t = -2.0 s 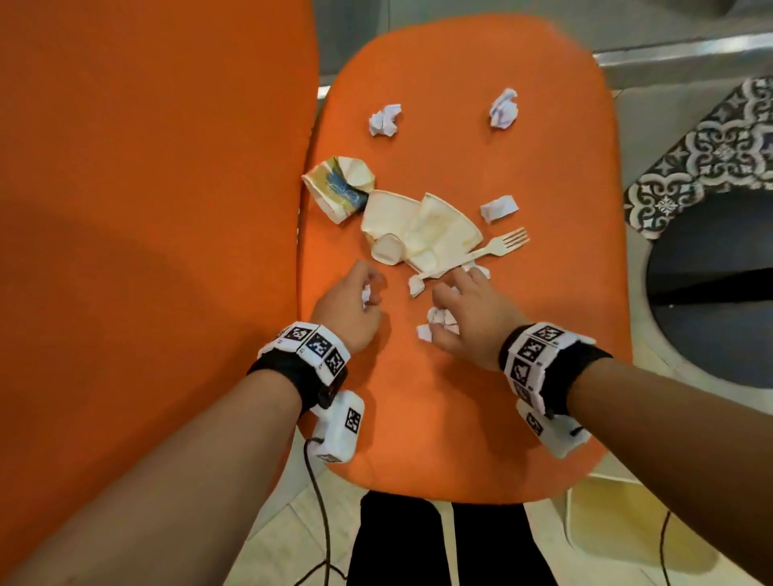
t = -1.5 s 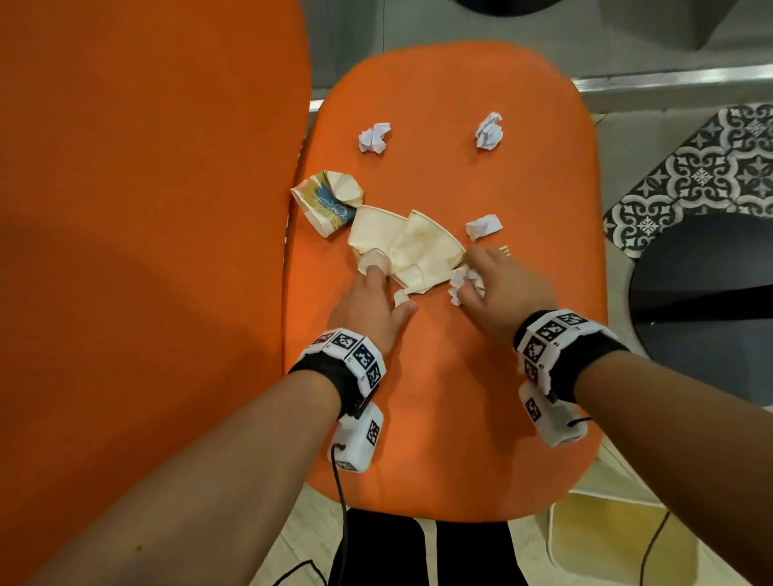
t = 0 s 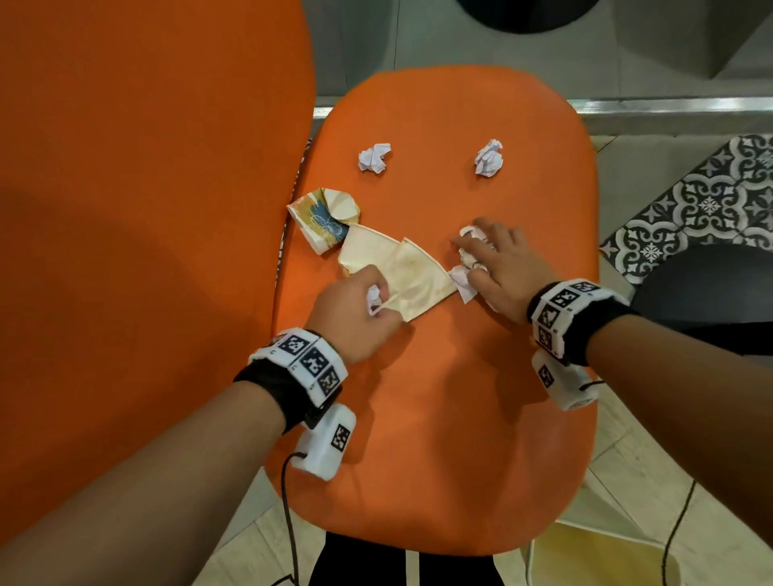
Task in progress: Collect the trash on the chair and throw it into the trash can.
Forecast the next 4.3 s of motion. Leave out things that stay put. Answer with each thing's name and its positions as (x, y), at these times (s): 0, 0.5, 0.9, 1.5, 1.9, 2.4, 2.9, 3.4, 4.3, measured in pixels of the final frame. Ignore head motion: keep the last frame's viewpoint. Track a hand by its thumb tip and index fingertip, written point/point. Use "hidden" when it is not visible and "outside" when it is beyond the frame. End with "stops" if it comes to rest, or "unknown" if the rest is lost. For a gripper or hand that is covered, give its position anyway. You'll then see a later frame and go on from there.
cream plastic fork: (401, 297) (382, 230) (375, 138) (408, 133) (442, 116) (650, 482) outside hidden hidden
flattened cream paper cup: (401, 268) (401, 268) (401, 268) (401, 268) (401, 268) (401, 268) (401, 268) (401, 268) (363, 271)
crumpled white paper ball: (374, 158) (374, 158) (374, 158) (392, 157) (401, 134) (558, 402) outside hidden hidden
crumpled white paper ball: (488, 158) (488, 158) (485, 161) (480, 162) (499, 173) (673, 463) outside hidden hidden
small white paper wad: (373, 298) (351, 246) (345, 159) hidden hidden hidden hidden hidden hidden
bunch of white paper scraps: (465, 280) (454, 274) (489, 216) (474, 213) (490, 219) (629, 512) outside hidden hidden
left hand: (397, 312)/(387, 301) (378, 255)/(363, 244) (373, 158)/(358, 149) (394, 157)/(392, 145) (417, 137)/(414, 129) (589, 428)/(583, 411) outside outside/(603, 548) (342, 244)/(305, 191)
right hand: (468, 269)/(455, 244) (455, 279)/(456, 257) (479, 171)/(484, 147) (467, 179)/(468, 165) (493, 185)/(486, 166) (655, 475)/(654, 445) outside outside/(636, 550) (351, 317)/(357, 222)

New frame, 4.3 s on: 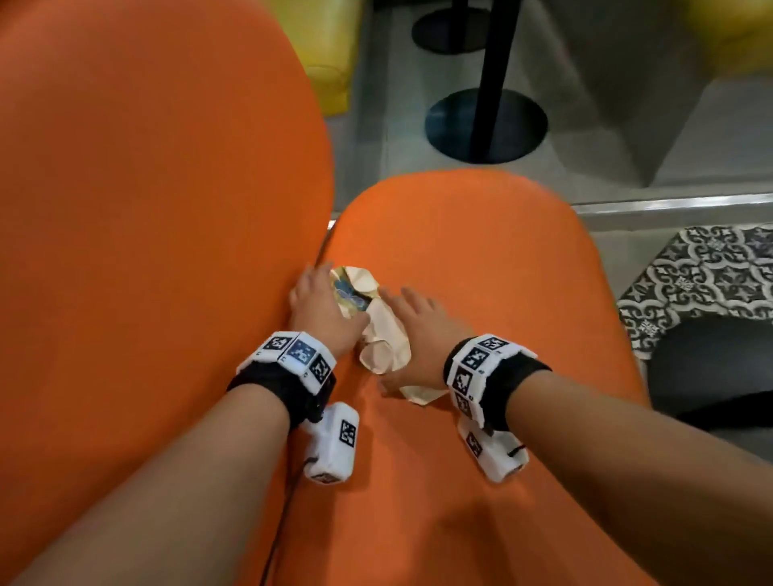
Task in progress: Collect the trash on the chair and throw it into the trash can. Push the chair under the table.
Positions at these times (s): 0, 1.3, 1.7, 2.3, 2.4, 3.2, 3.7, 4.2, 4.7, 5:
crushed printed paper cup: (351, 289) outside hidden hidden hidden hidden hidden hidden hidden hidden
flattened cream paper cup: (389, 341) outside hidden hidden hidden hidden hidden hidden hidden hidden
left hand: (367, 313)/(329, 265) outside outside unknown
right hand: (382, 389)/(383, 290) outside outside unknown

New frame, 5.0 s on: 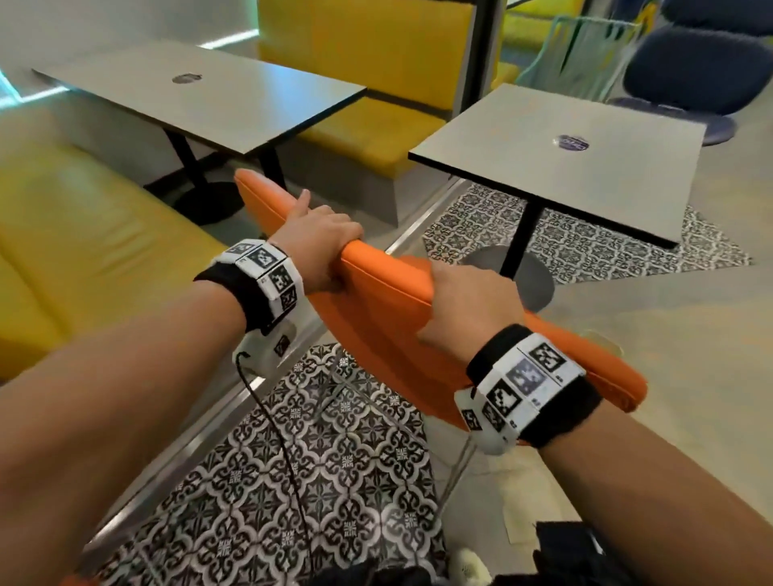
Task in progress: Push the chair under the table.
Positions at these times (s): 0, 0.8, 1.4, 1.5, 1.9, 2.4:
left hand: (340, 287)/(361, 247) (449, 202)/(465, 168) (501, 160)/(513, 132) (504, 156)/(515, 130) (517, 145)/(526, 120) (516, 149)/(525, 117)
right hand: (421, 319)/(432, 289) (518, 220)/(528, 201) (559, 177)/(575, 158) (562, 173)/(577, 155) (571, 156)/(586, 141) (568, 160)/(584, 143)

